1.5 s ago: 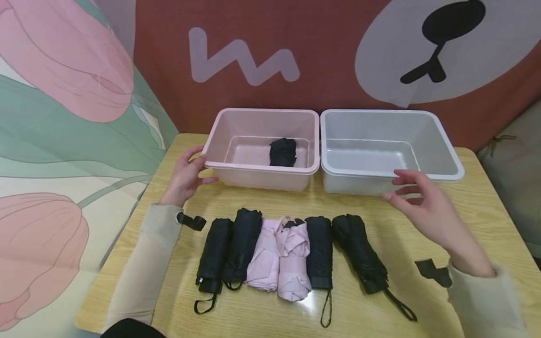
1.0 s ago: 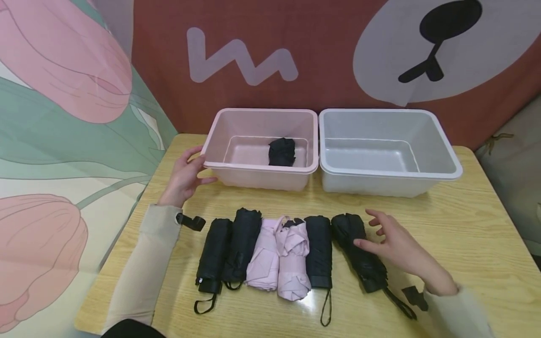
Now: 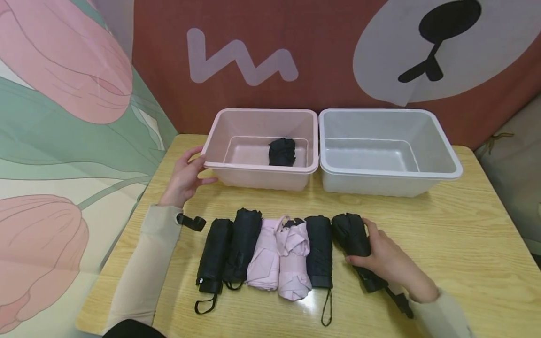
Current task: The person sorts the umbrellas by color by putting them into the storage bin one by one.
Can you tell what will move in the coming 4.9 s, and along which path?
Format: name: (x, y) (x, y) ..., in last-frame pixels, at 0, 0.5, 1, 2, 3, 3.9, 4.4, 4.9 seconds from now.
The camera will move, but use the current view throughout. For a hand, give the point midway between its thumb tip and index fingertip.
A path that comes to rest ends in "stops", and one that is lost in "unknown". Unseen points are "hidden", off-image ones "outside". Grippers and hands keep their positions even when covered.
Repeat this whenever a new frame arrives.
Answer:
black folded umbrella: (358, 252) (358, 251) (358, 251) (362, 235) (362, 199) (387, 136) (374, 120) (341, 112)
right hand: (357, 239) (358, 238) (359, 238) (364, 223) (366, 198) (381, 139) (371, 121) (343, 115)

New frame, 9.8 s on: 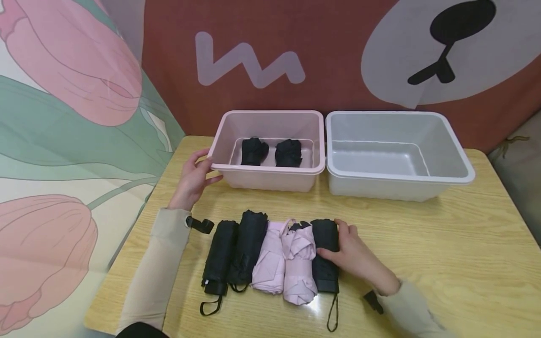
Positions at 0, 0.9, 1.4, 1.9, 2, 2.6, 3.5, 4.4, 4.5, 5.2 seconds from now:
flat black folded umbrella: (325, 255) (334, 253) (339, 253) (337, 252) (336, 253) (337, 255) (342, 239) (349, 207) (347, 202) (334, 152)
right hand: (329, 235) (338, 236) (340, 239) (339, 237) (338, 238) (337, 242) (348, 223) (358, 191) (357, 187) (344, 144)

